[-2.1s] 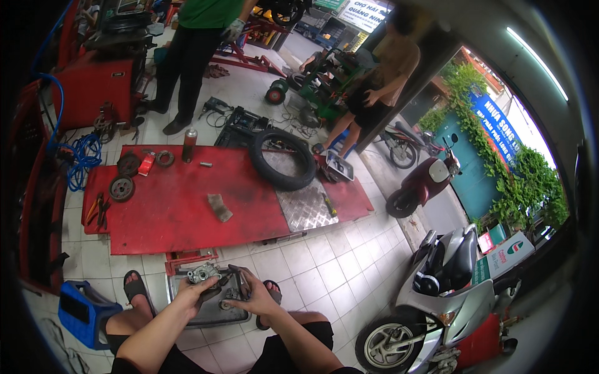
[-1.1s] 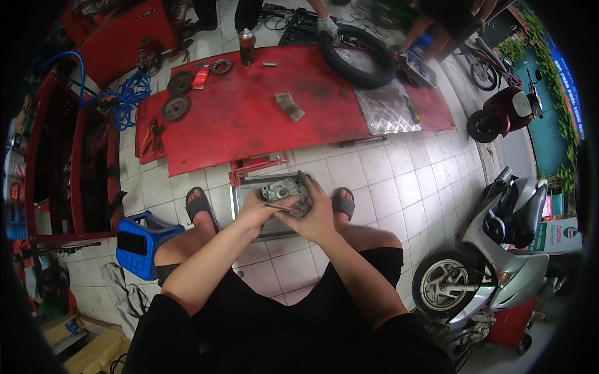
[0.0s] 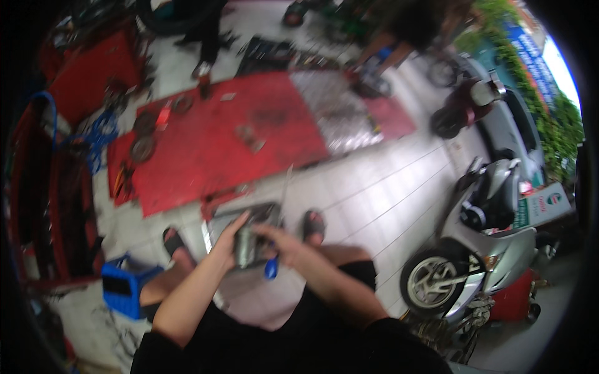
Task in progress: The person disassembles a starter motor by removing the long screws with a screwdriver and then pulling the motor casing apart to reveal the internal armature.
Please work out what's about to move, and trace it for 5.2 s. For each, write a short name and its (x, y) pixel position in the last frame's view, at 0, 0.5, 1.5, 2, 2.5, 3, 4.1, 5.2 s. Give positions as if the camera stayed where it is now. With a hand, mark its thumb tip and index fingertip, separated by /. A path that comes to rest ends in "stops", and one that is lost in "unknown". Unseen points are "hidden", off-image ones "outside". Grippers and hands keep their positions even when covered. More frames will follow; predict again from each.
metal starter motor: (246, 246) (219, 228) (154, 213) (167, 215) (220, 206) (215, 211) (198, 211) (212, 217)
long blue-handled screwdriver: (276, 246) (276, 234) (233, 250) (247, 245) (272, 176) (263, 186) (234, 183) (250, 190)
left hand: (242, 214)/(257, 222) (204, 205)/(215, 200) (143, 198)/(141, 196) (150, 199)/(159, 197) (201, 191)/(210, 188) (202, 193)/(210, 192) (184, 190)/(200, 189) (197, 197)/(212, 195)
right hand: (256, 229)/(252, 231) (258, 221)/(257, 233) (224, 256)/(233, 257) (238, 254)/(252, 252) (249, 181)/(250, 181) (239, 192)/(240, 189) (221, 203)/(224, 196) (229, 205)/(228, 196)

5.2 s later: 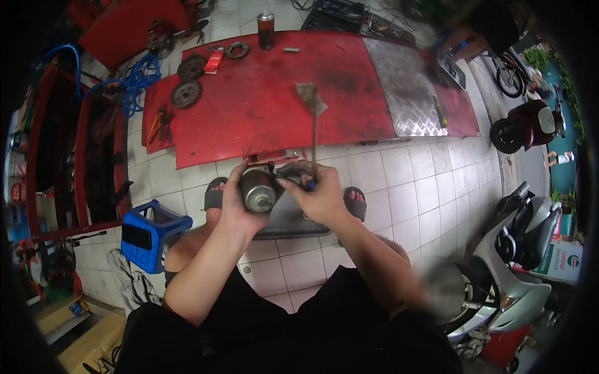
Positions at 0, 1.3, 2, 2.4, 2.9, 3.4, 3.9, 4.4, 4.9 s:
metal starter motor: (259, 189) (265, 204) stops
long blue-handled screwdriver: (313, 168) (275, 200) (287, 207) (281, 202) stops
left hand: (244, 163)/(263, 163) (268, 174)/(279, 180) (273, 178)/(284, 189) (268, 177)/(284, 181) stops
right hand: (284, 181)/(285, 170) (297, 202)/(287, 192) (302, 203)/(288, 190) (299, 208)/(289, 190) (300, 208)/(292, 192) (299, 208)/(293, 190) stops

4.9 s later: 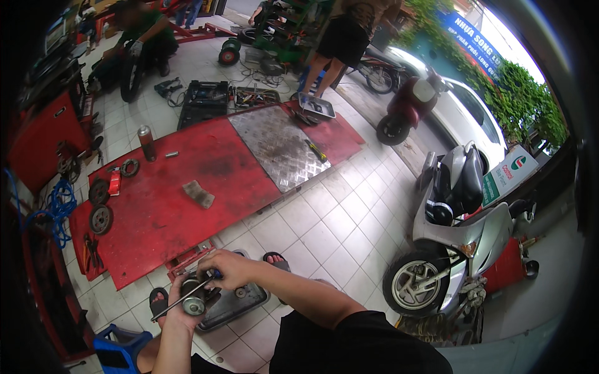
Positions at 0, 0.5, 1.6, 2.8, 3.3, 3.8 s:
metal starter motor: (193, 297) (195, 297) (172, 278) (173, 281) (177, 280) (188, 286)
long blue-handled screwdriver: (197, 287) (199, 286) (219, 234) (216, 248) (210, 274) (192, 275)
left hand: (185, 274)/(197, 272) (187, 274)/(199, 271) (157, 261)/(167, 260) (156, 263)/(169, 262) (161, 265)/(172, 262) (170, 272)/(185, 264)
right hand: (213, 288)/(201, 276) (214, 287)/(204, 277) (221, 227)/(215, 214) (198, 259)/(196, 258) (208, 280)/(188, 270) (183, 286)/(165, 266)

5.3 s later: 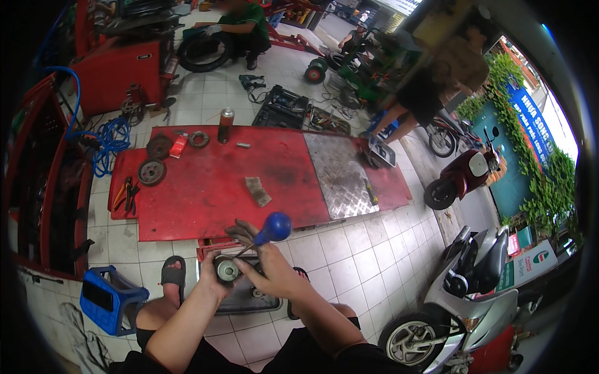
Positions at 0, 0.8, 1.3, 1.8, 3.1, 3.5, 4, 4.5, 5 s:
metal starter motor: (226, 268) (226, 268) (225, 269) (223, 269) (208, 263) (190, 254) (195, 254) (190, 249) (183, 250)
long blue-handled screwdriver: (263, 237) (264, 238) (262, 250) (267, 252) (271, 279) (263, 266) (271, 262) (270, 239) (274, 311)
left hand: (216, 250)/(232, 249) (217, 249)/(230, 251) (216, 249)/(230, 251) (214, 249)/(224, 252) (195, 239)/(201, 241) (174, 232)/(182, 234) (179, 230)/(187, 235) (176, 233)/(187, 233) (179, 233)/(183, 232)
right hand: (241, 255)/(240, 235) (249, 253)/(248, 238) (253, 257)/(247, 251) (251, 256)/(246, 253) (284, 291)/(281, 279) (273, 273)/(272, 266) (282, 256)/(291, 244) (267, 244)/(270, 244) (263, 311)/(272, 312)

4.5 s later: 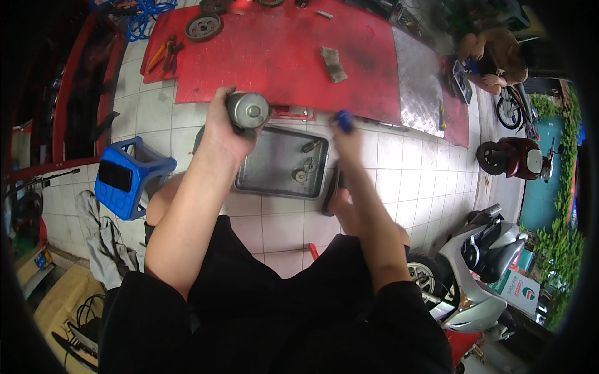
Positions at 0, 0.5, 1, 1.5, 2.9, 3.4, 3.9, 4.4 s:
metal starter motor: (248, 110) (240, 111) (252, 118) (256, 122) (293, 114) (285, 114) (284, 110) (298, 113)
long blue-handled screwdriver: (343, 122) (309, 202) hidden hidden (329, 140) (312, 138) (313, 134) (326, 140)
left hand: (234, 87)/(249, 90) (239, 86)/(244, 87) (238, 90)/(253, 92) (237, 94)/(254, 99) (273, 92)/(308, 98) (259, 97)/(289, 97) (260, 93)/(288, 91) (269, 91)/(301, 91)
right hand: (339, 127)/(341, 127) (298, 198)/(306, 201) (244, 182)/(247, 179) (242, 184)/(249, 182) (307, 140)/(313, 136) (295, 137)/(305, 138) (302, 135)/(310, 127) (305, 137)/(314, 130)

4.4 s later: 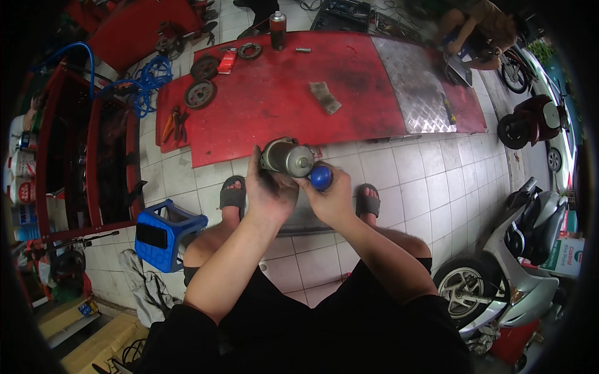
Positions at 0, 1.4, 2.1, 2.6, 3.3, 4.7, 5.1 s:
metal starter motor: (287, 159) (286, 158) (293, 156) (295, 157) (315, 158) (314, 154) (311, 154)
long blue-handled screwdriver: (320, 177) (314, 175) (330, 179) (326, 178) (338, 179) (341, 172) (340, 172)
left hand: (257, 147)/(285, 140) (255, 149)/(282, 140) (263, 146)/(290, 139) (269, 148)/(293, 142) (284, 146)/(303, 143) stops
right hand: (299, 179)/(307, 170) (298, 177)/(306, 167) (304, 175)/(310, 168) (303, 179)/(310, 172) (312, 175)/(321, 162) (313, 172)/(322, 168) (311, 172)/(322, 169)

